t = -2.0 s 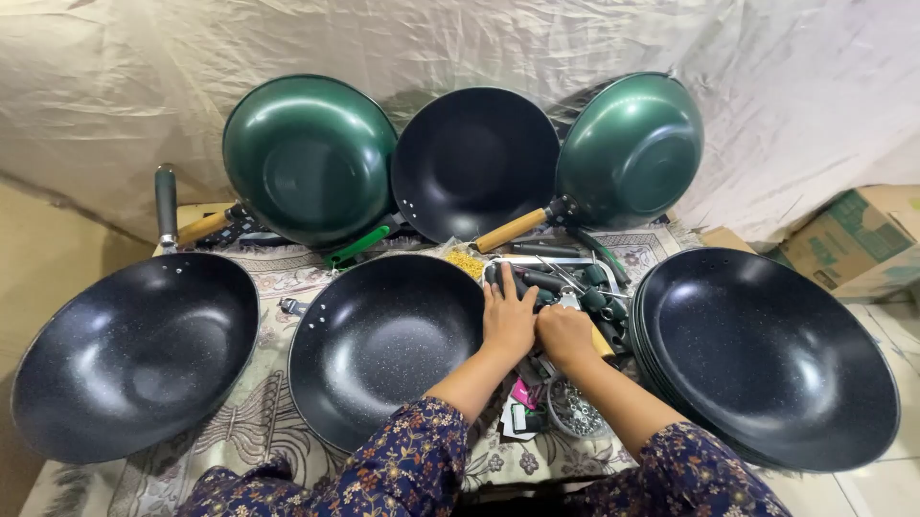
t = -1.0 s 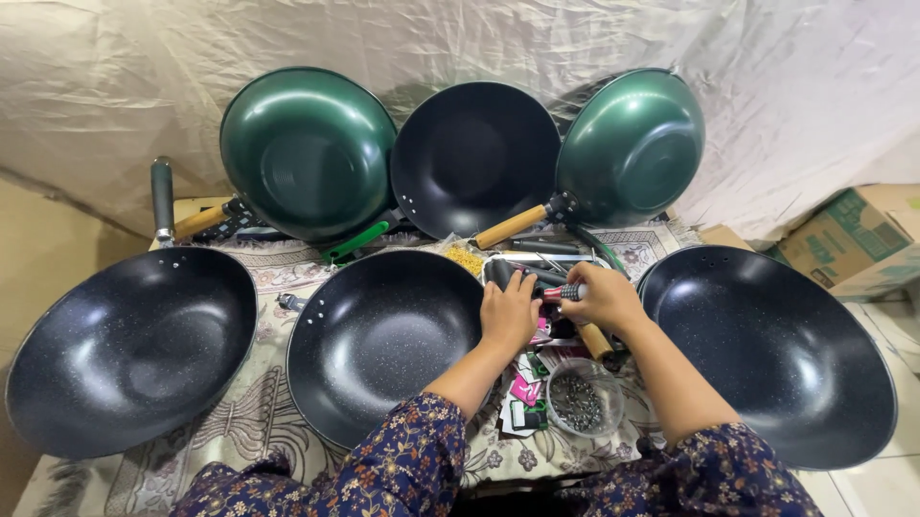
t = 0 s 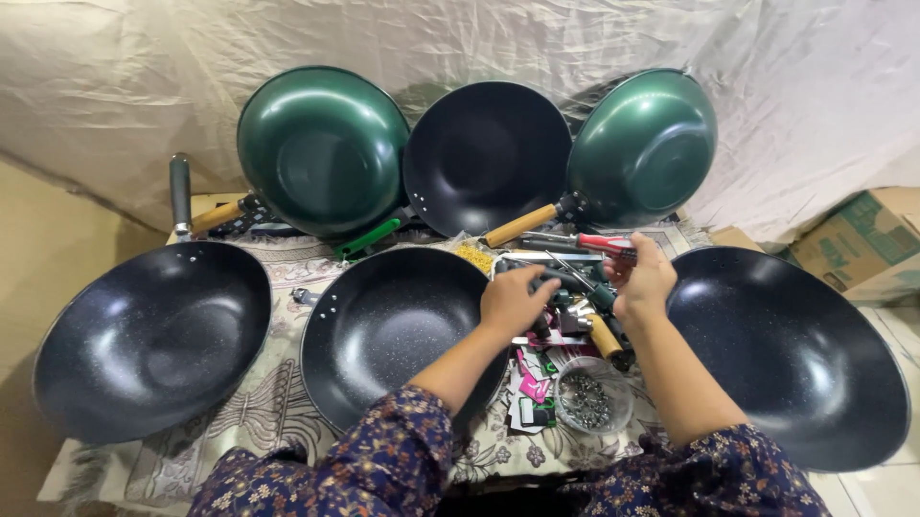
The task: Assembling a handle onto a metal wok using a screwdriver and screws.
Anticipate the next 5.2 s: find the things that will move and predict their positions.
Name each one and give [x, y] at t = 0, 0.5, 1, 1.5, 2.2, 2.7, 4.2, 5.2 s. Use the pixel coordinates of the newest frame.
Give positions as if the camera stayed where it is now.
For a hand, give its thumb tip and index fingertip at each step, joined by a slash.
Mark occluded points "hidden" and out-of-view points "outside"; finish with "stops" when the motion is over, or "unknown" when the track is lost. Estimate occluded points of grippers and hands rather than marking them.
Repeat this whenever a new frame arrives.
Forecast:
red-handled screwdriver: [592, 241] [445, 274] [384, 309] [381, 314] [377, 316] stops
left hand: [553, 285]/[543, 272] [401, 256]/[401, 263] [327, 289]/[315, 301] [325, 297]/[313, 308] stops
right hand: [638, 231]/[635, 246] [474, 273]/[480, 273] [391, 321]/[399, 308] [391, 325]/[397, 312] [393, 331]/[389, 309] [390, 326]/[396, 302] [386, 323]/[401, 305] [388, 330]/[395, 297]

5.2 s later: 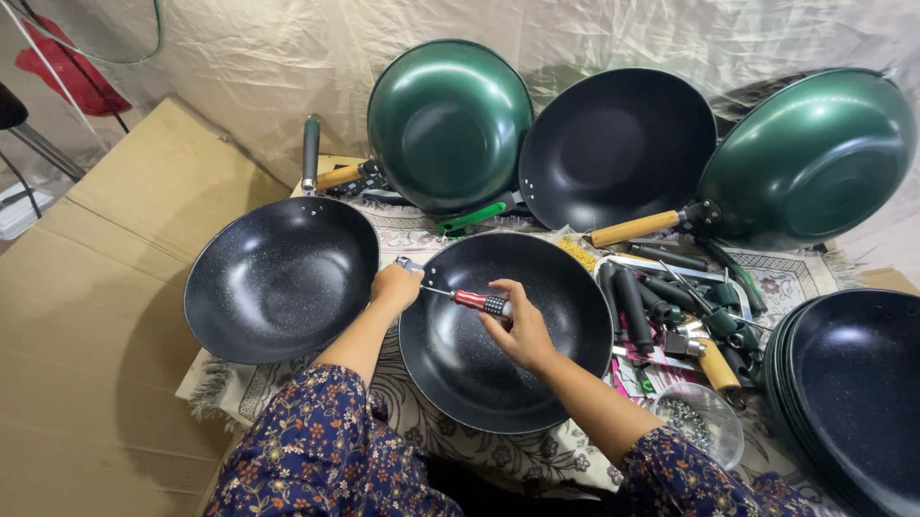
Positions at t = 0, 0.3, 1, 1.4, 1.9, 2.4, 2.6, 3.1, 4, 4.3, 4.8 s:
right hand: [481, 316]/[492, 285] [481, 314]/[494, 292] [485, 315]/[493, 289] [482, 311]/[495, 293] [490, 301]/[505, 287] [489, 301]/[504, 288] [489, 302]/[502, 287] [491, 300]/[500, 286] [497, 317]/[506, 290] [490, 298]/[503, 287] [497, 313]/[504, 285]

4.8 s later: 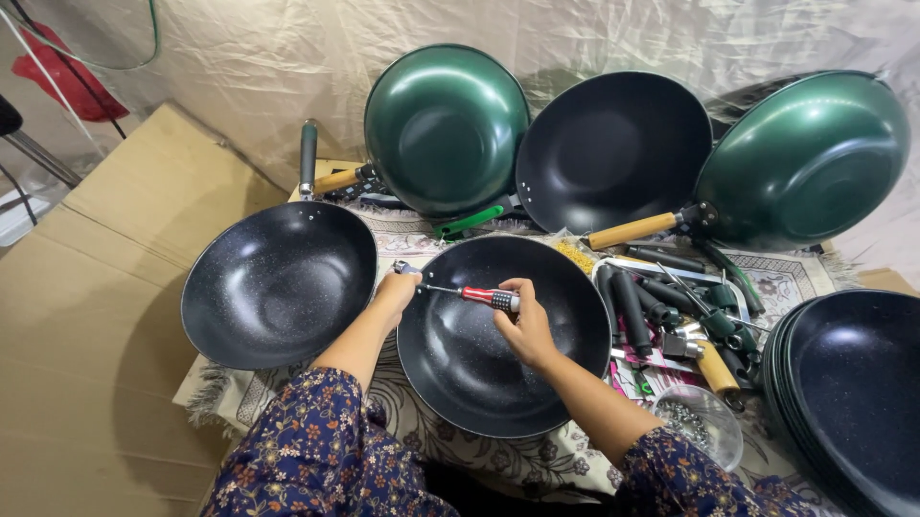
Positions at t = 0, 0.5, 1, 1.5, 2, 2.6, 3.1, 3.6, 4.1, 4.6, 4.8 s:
left hand: [420, 276]/[405, 274] [421, 277]/[407, 279] [421, 277]/[406, 277] [420, 277]/[404, 276] [420, 277]/[406, 280] [416, 276]/[400, 284] [417, 270]/[419, 257] [421, 282]/[429, 263] stops
right hand: [496, 315]/[503, 287] [491, 302]/[499, 287] [493, 299]/[497, 284] [494, 301]/[500, 284] [490, 299]/[500, 284] [492, 298]/[500, 284] [496, 293]/[505, 279] [493, 297]/[503, 277] stops

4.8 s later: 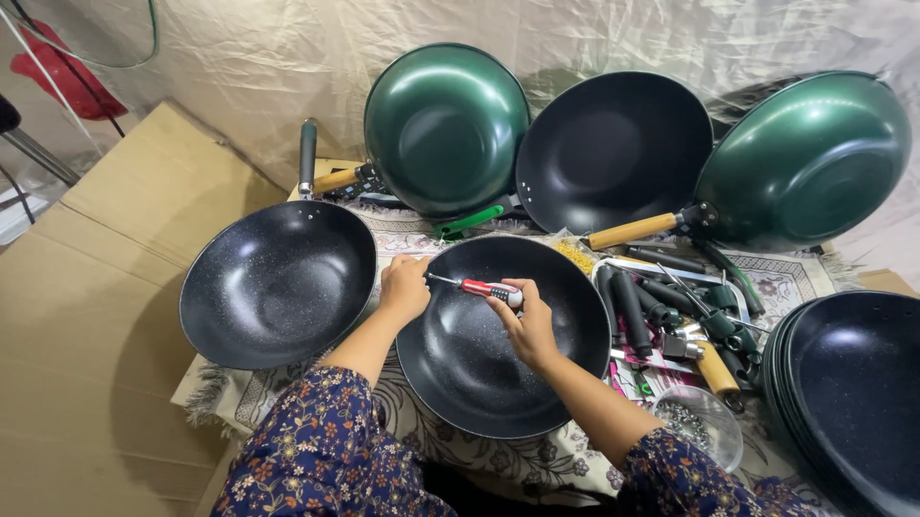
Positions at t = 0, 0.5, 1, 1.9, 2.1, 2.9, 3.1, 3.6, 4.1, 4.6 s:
red-handled screwdriver: [474, 286] [474, 289] [475, 291] [473, 292] [474, 288] [474, 286] [474, 288] [477, 286] [550, 267] [663, 283]
left hand: [422, 282]/[431, 264] [422, 284]/[430, 263] [421, 284]/[429, 262] [420, 284]/[428, 262] [420, 285]/[428, 261] [421, 286]/[428, 261] [421, 285]/[428, 261] [429, 284]/[443, 252] [502, 259]/[506, 259] [642, 269]/[627, 228]
right hand: [489, 298]/[504, 285] [484, 301]/[504, 294] [491, 298]/[506, 303] [495, 312]/[500, 290] [498, 299]/[502, 285] [497, 292]/[503, 288] [497, 293]/[504, 289] [500, 287]/[505, 281] [578, 272]/[585, 262] [667, 305]/[672, 300]

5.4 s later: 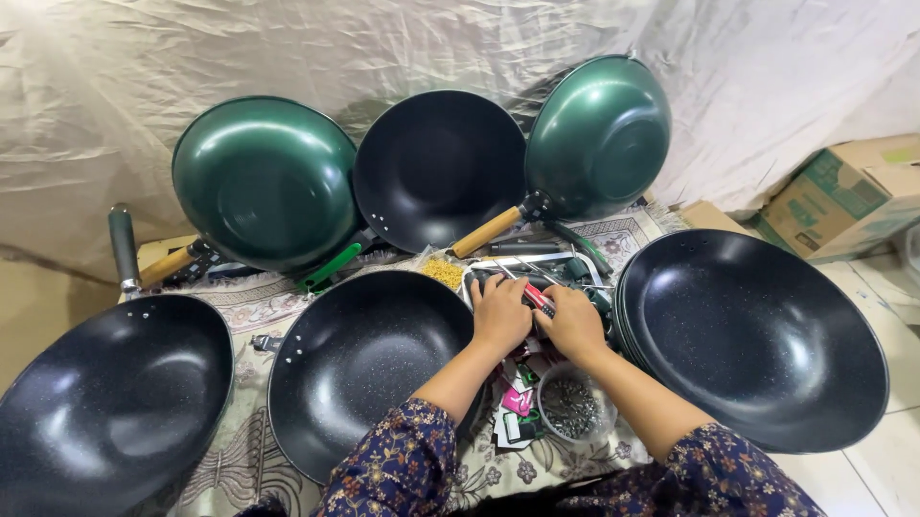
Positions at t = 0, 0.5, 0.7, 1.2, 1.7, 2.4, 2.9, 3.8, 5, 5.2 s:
black speckled wok with metal bracket: [377, 376] [377, 376] [377, 376] [381, 379] [378, 383] [379, 390] [377, 401] [353, 404] [335, 410] [333, 411]
left hand: [519, 306]/[526, 279] [508, 313]/[516, 294] [456, 313]/[462, 296] [280, 359]/[275, 352] [257, 360]/[263, 362] [325, 329]/[325, 299] [321, 331]/[325, 299] [336, 344]/[323, 297] [435, 341]/[431, 321] [453, 354]/[450, 335]
right hand: [537, 313]/[546, 298] [528, 306]/[529, 287] [484, 314]/[480, 295] [448, 324]/[434, 289] [460, 326]/[464, 315] [445, 327]/[439, 300] [439, 327]/[430, 303] [434, 329]/[447, 308] [461, 357]/[455, 335] [469, 353]/[462, 333]

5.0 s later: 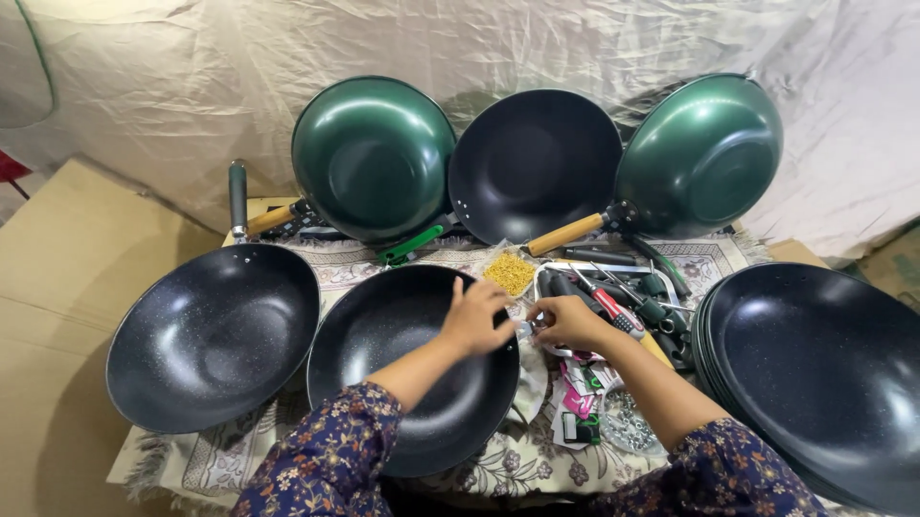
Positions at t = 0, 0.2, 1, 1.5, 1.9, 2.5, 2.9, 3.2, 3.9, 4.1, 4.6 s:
black wok handle: [562, 287] [562, 287] [562, 287] [575, 312] [571, 295] [568, 300] [572, 295] [579, 290] [592, 292] [592, 291] [582, 298]
left hand: [513, 325]/[510, 306] [526, 341]/[526, 323] [538, 351]/[538, 331] [554, 310]/[559, 288] [554, 315]/[559, 276] [551, 321]/[556, 291] [535, 319]/[539, 303] [549, 318]/[550, 292] [559, 309]/[585, 273] [569, 277]/[575, 273] [557, 318]/[553, 295]
right hand: [537, 345]/[533, 324] [545, 344]/[540, 323] [565, 350]/[552, 321] [584, 307]/[583, 298] [561, 322]/[579, 304] [554, 323]/[578, 309] [562, 312]/[585, 304] [570, 287]/[585, 286] [585, 277]/[600, 267] [589, 280]/[615, 258] [580, 312]/[583, 272]

